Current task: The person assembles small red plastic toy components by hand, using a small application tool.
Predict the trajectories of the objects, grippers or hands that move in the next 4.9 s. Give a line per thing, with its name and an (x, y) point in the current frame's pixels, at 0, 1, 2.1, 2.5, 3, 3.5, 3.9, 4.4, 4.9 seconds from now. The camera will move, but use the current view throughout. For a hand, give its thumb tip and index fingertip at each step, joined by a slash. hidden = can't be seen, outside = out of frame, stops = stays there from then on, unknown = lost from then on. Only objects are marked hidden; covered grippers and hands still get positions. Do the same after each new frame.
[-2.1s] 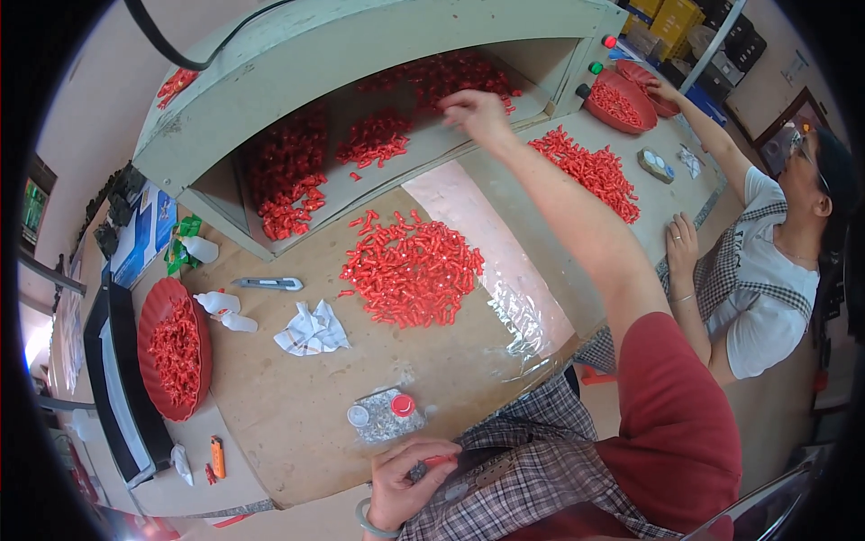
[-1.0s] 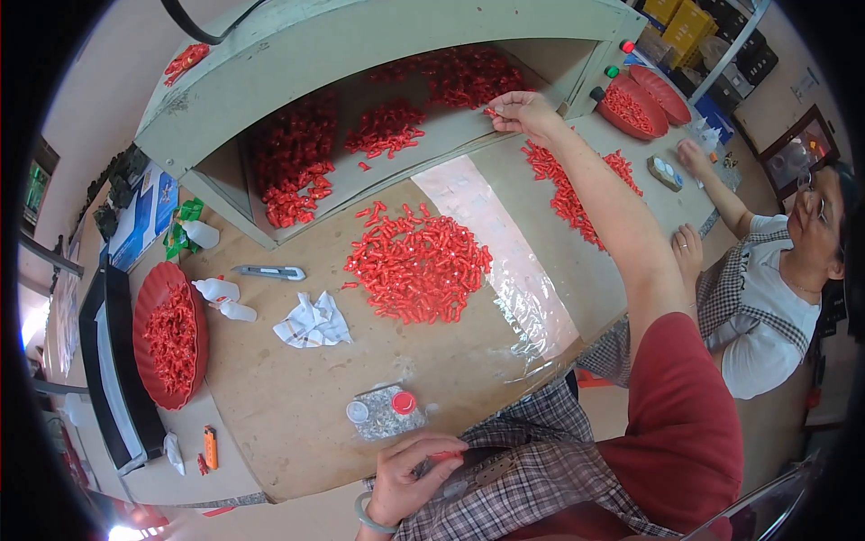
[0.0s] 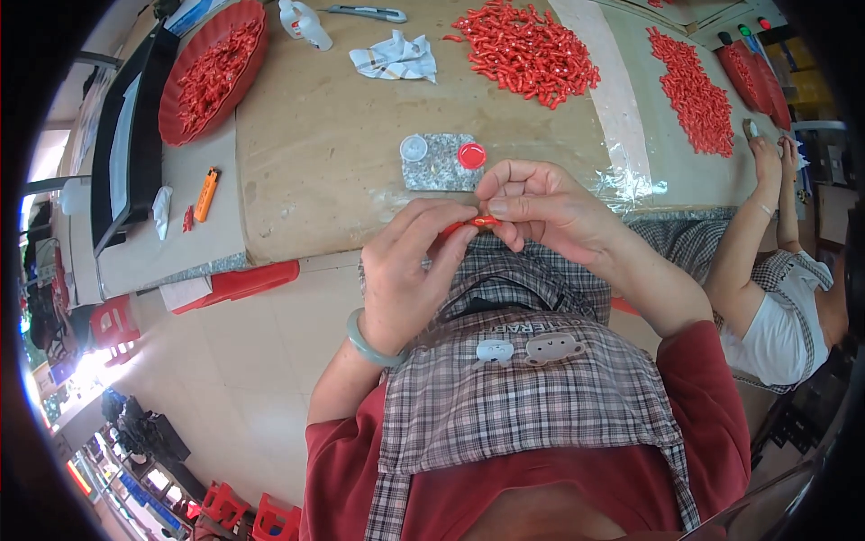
red plastic toy figure body: (457, 226) (441, 230) (446, 228) (448, 231) (445, 231) (444, 208) (463, 196) (477, 199) (480, 206)
small red plastic toy limb: (485, 220) (465, 222) (498, 153) (487, 155) (480, 157) (500, 144) (516, 164) (503, 201) (500, 208)
left hand: (468, 228)/(469, 210) (459, 230)/(458, 224) (449, 238)/(450, 209) (450, 242)/(454, 216) (451, 244)/(452, 217) (446, 222)/(449, 193) (462, 203)/(464, 179) (473, 208)/(475, 182) (474, 214)/(478, 186)
right hand: (495, 200)/(481, 192) (492, 235)/(482, 221) (493, 139)/(502, 151) (481, 142)/(495, 151) (480, 141)/(493, 143) (509, 125)/(506, 134) (531, 162)/(519, 156) (522, 197)/(517, 190) (518, 214)/(513, 201)

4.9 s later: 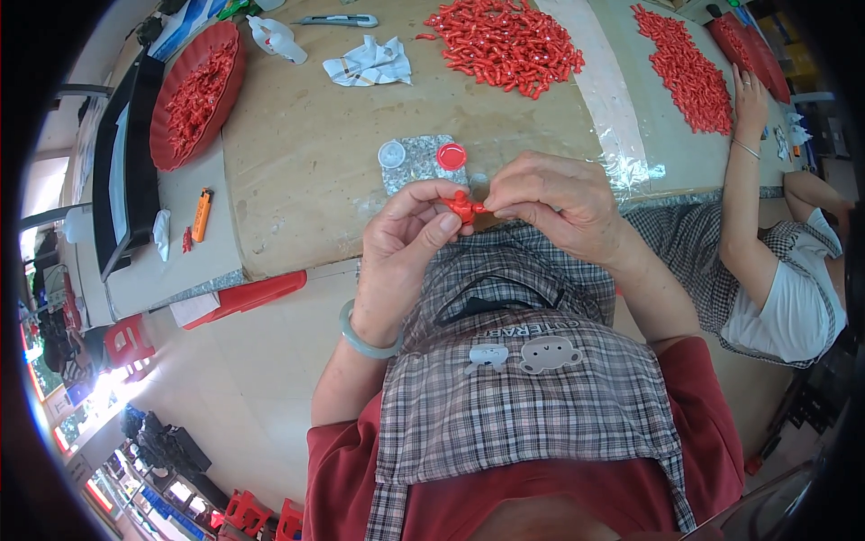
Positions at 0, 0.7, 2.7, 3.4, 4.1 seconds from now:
red plastic toy figure body: (461, 207) (475, 225) hidden (483, 236) (479, 237)
small red plastic toy limb: (480, 208) (491, 226) hidden (496, 235) (494, 234)
left hand: (454, 216)/(458, 187) (471, 235)/(477, 212) unknown
right hand: (500, 212)/(492, 201) (513, 233)/(505, 224) unknown

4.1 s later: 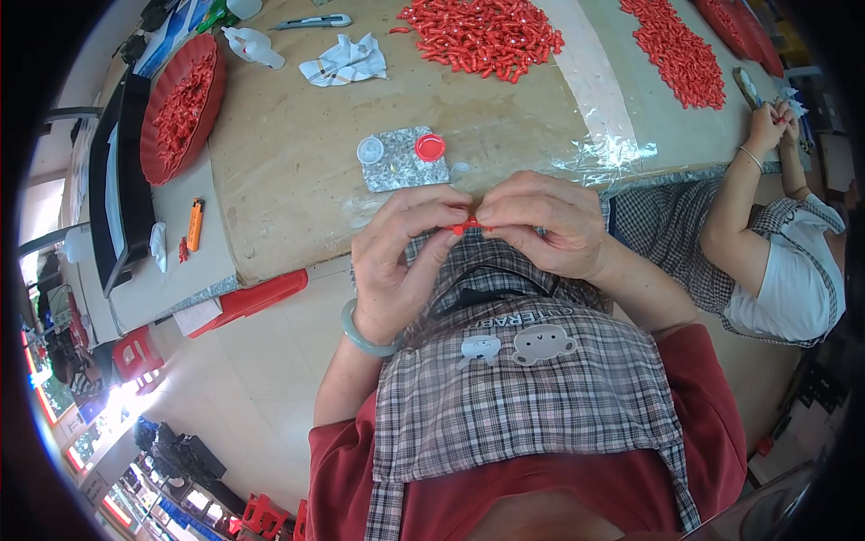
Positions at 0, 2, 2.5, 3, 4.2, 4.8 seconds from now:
small red plastic toy limb: (474, 223) hidden (485, 238) (476, 224) stops
left hand: (457, 229)/(457, 212) (461, 244)/(465, 227) (460, 239)/(461, 225) (443, 235)/(446, 227) (457, 234)/(456, 223) (462, 237)/(455, 225)

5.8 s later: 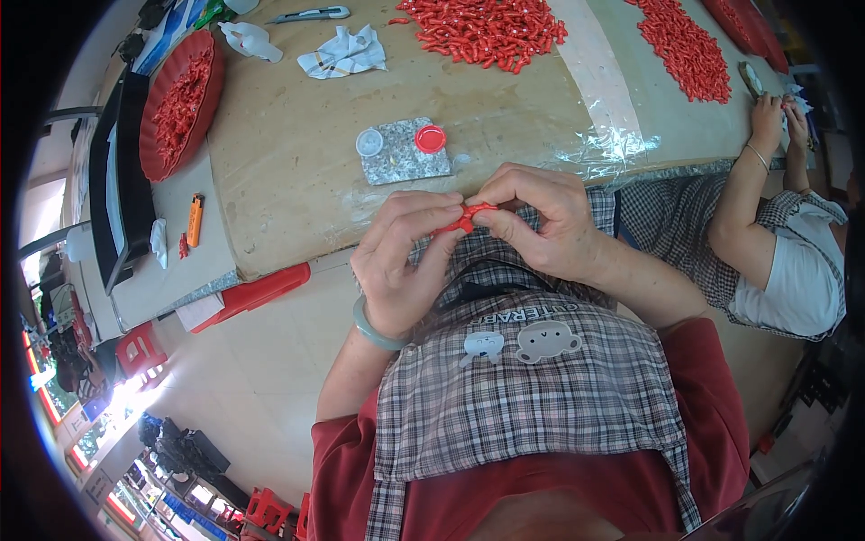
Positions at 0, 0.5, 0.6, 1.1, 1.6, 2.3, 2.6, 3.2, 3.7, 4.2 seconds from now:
red plastic toy figure body: (462, 220) (453, 209) (456, 212) (469, 223) (477, 232) (477, 236) (477, 236) (476, 235) (471, 238) (458, 224)
small red plastic toy limb: (482, 207) (479, 209) (482, 213) (492, 227) (494, 228) (493, 229) (493, 229) (491, 229) (490, 233) (483, 241)
left hand: (462, 226)/(454, 212) (456, 225)/(442, 190) (461, 231)/(449, 194) (472, 235)/(467, 207) (472, 234)/(471, 220) (469, 237)/(471, 225) (468, 237)/(469, 225) (469, 236)/(471, 225) (466, 236)/(467, 222) (459, 238)/(460, 228)
right hand: (480, 217)/(480, 207) (484, 229)/(479, 197) (491, 224)/(485, 197) (494, 235)/(495, 217) (491, 236)/(495, 223) (490, 237)/(493, 225) (489, 237)/(491, 226) (488, 235)/(490, 224) (485, 240)/(489, 218) (489, 244)/(489, 227)

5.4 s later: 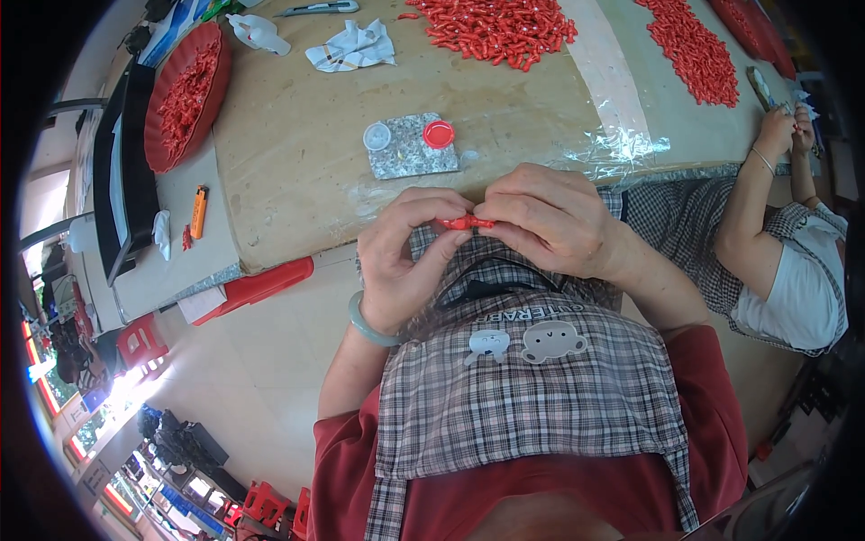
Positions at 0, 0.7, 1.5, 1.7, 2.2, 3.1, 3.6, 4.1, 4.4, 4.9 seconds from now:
red plastic toy figure body: (461, 223) (475, 230) (474, 235) (474, 235) (462, 214) (476, 232) (474, 235) (473, 234) (470, 230) (468, 220)
left hand: (467, 230)/(456, 211) (470, 231)/(469, 218) (472, 234)/(471, 221) (472, 232)/(469, 221) (469, 234)/(458, 204) (485, 250)/(480, 220) (485, 250)/(478, 222) (485, 250)/(479, 224) (478, 239)/(473, 219) (466, 230)/(462, 200)
right hand: (487, 228)/(489, 211) (487, 232)/(493, 226) (485, 236)/(492, 217) (485, 236)/(492, 217) (490, 227)/(481, 201) (511, 236)/(504, 222) (509, 240)/(501, 223) (511, 242)/(501, 225) (497, 238)/(492, 221) (491, 221)/(494, 203)

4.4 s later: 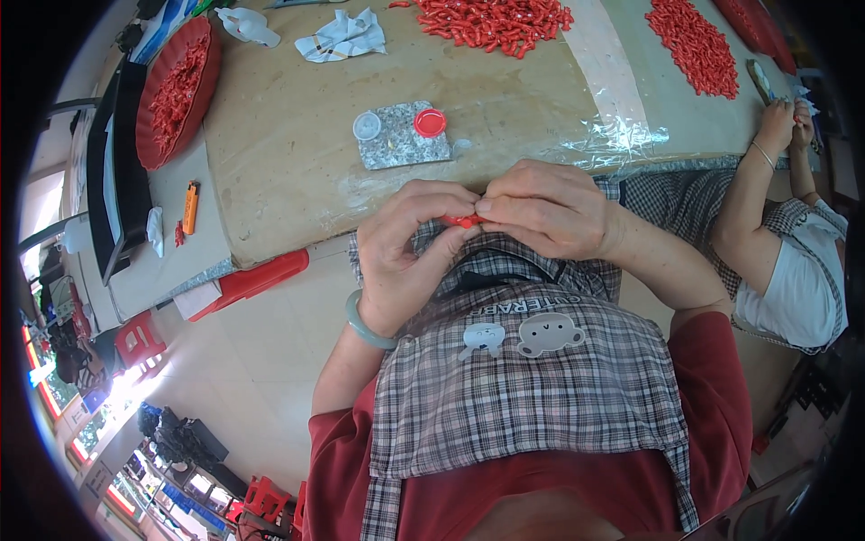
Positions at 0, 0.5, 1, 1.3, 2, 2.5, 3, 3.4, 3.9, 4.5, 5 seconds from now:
red plastic toy figure body: (462, 220) (460, 211) (452, 202) (451, 195) (463, 215) (459, 210) (450, 212) (455, 214) (453, 203) (161, 73) hidden
small red plastic toy limb: hidden (490, 204) (481, 199) (479, 192) (484, 211) (483, 212) (465, 236) (467, 238) (471, 217) hidden hidden
left hand: (472, 230)/(465, 210) (459, 220)/(454, 190) (455, 212)/(452, 182) (458, 209)/(453, 179) (468, 221)/(461, 201) (467, 221)/(459, 197) (453, 228)/(441, 198) (458, 227)/(446, 204) (454, 215)/(448, 194) (161, 71)/(147, 58) outside
right hand: (491, 229)/(485, 211) (484, 212)/(487, 193) (483, 212)/(477, 185) (479, 203)/(477, 179) (481, 217)/(488, 200) (479, 217)/(482, 201) (460, 247)/(464, 222) (466, 247)/(468, 230) (469, 224)/(471, 206) (500, 177)/(498, 166) (536, 122)/(538, 105)

